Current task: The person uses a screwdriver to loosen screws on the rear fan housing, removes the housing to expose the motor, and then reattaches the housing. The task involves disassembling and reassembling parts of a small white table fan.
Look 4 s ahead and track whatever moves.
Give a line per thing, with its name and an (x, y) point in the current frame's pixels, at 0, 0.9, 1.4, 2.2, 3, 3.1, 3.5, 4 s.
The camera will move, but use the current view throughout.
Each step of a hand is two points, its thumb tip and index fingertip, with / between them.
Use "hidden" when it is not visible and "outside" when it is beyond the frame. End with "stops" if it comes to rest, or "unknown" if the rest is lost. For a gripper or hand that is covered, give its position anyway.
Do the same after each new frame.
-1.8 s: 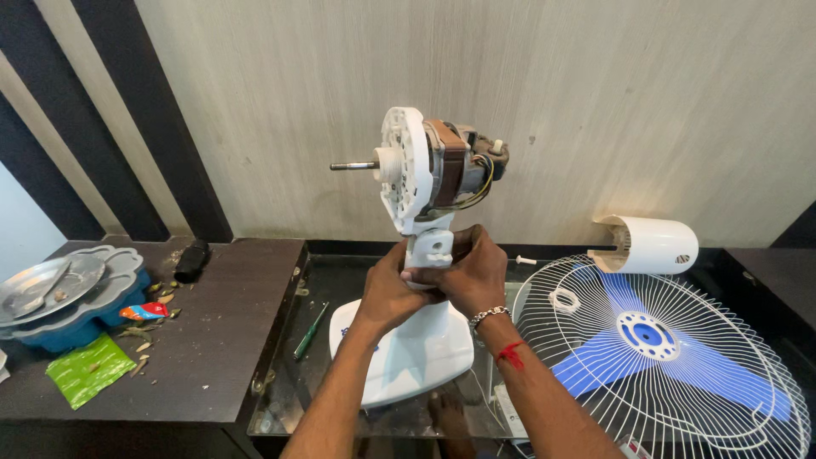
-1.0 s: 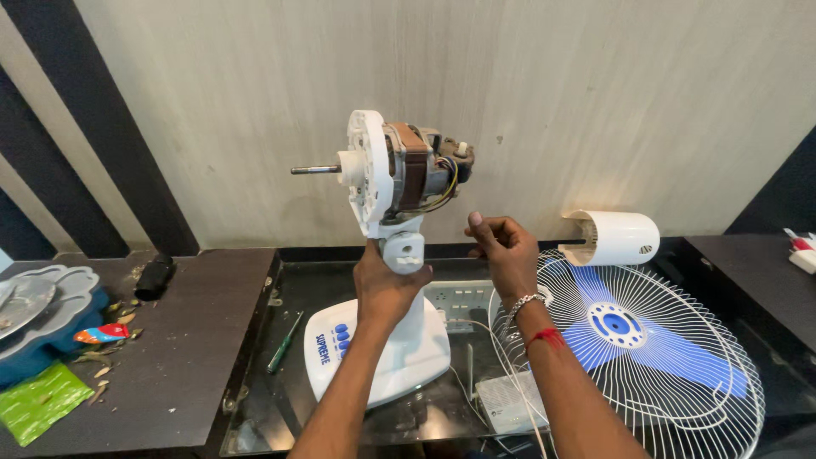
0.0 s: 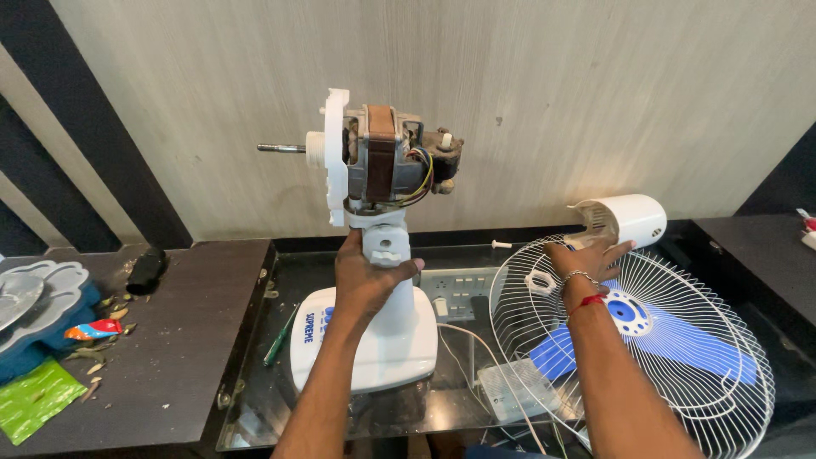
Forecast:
white table fan body with motor: (385, 244) (383, 246) (350, 270) stops
white plastic rear motor housing: (621, 222) (588, 159) (566, 136) (572, 59) hidden hidden (601, 178) (609, 149)
left hand: (421, 265)/(390, 228) (412, 274)/(367, 211) (331, 253)/(228, 191) (444, 191)/(377, 113) (506, 206)/(502, 205) (498, 204)/(495, 204) (495, 205)/(490, 202) (482, 190)/(441, 134)
right hand: (545, 247)/(616, 234) (552, 196)/(631, 153) (540, 193)/(610, 114) (526, 156)/(583, 49) (523, 227)/(599, 24) (521, 230)/(603, 37) (586, 263)/(586, 164) (635, 228)/(627, 166)

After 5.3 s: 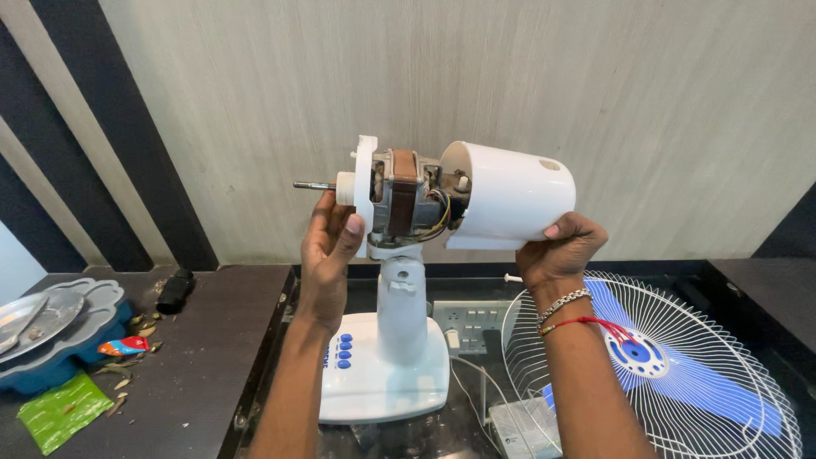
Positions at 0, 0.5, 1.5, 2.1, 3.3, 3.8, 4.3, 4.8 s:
white table fan body with motor: (402, 274) (401, 275) (395, 278) (392, 277) (390, 276) stops
white plastic rear motor housing: (510, 196) (489, 193) (442, 200) stops
left hand: (361, 225)/(348, 184) (363, 227)/(357, 189) (361, 230)/(356, 193) (359, 230)/(356, 193) (359, 231)/(352, 194) (357, 231)/(352, 193) (360, 233)/(352, 196) (383, 253)/(345, 198)
right hand: (555, 233)/(543, 207) (541, 230)/(523, 184) (489, 240)/(476, 172) (485, 232)/(480, 195) (476, 238)/(483, 179) (471, 240)/(487, 167) (468, 243)/(492, 153) (482, 232)/(539, 143)

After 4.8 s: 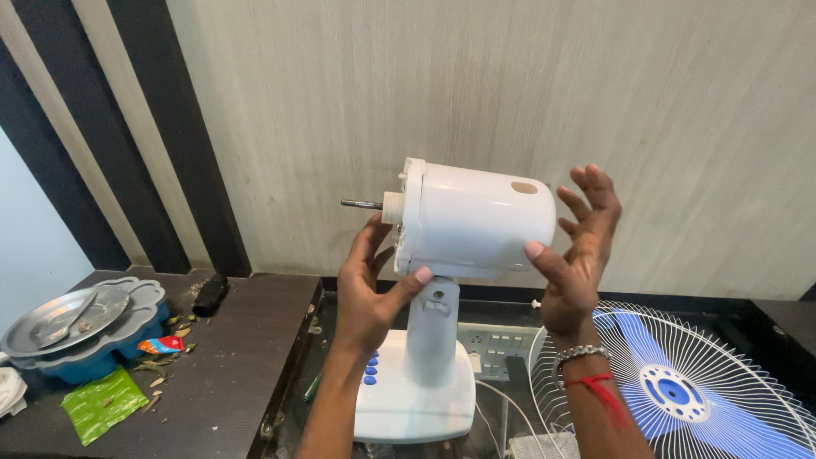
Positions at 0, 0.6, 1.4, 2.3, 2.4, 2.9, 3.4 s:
white table fan body with motor: (436, 295) (429, 296) (425, 298) (433, 298) (431, 303) (430, 312) (432, 299)
white plastic rear motor housing: (483, 221) (483, 220) (481, 220) (465, 232) (460, 237) (459, 242) (469, 236)
left hand: (429, 271)/(390, 215) (423, 277)/(395, 239) (412, 274)/(397, 244) (390, 258)/(387, 235) (388, 256)/(386, 233) (389, 256)/(390, 235) (385, 295)/(370, 245)
right hand: (528, 256)/(587, 172) (436, 280)/(553, 234) (418, 274)/(544, 242) (546, 250)/(565, 198) (529, 256)/(544, 208) (510, 261)/(532, 231) (561, 240)/(552, 227)

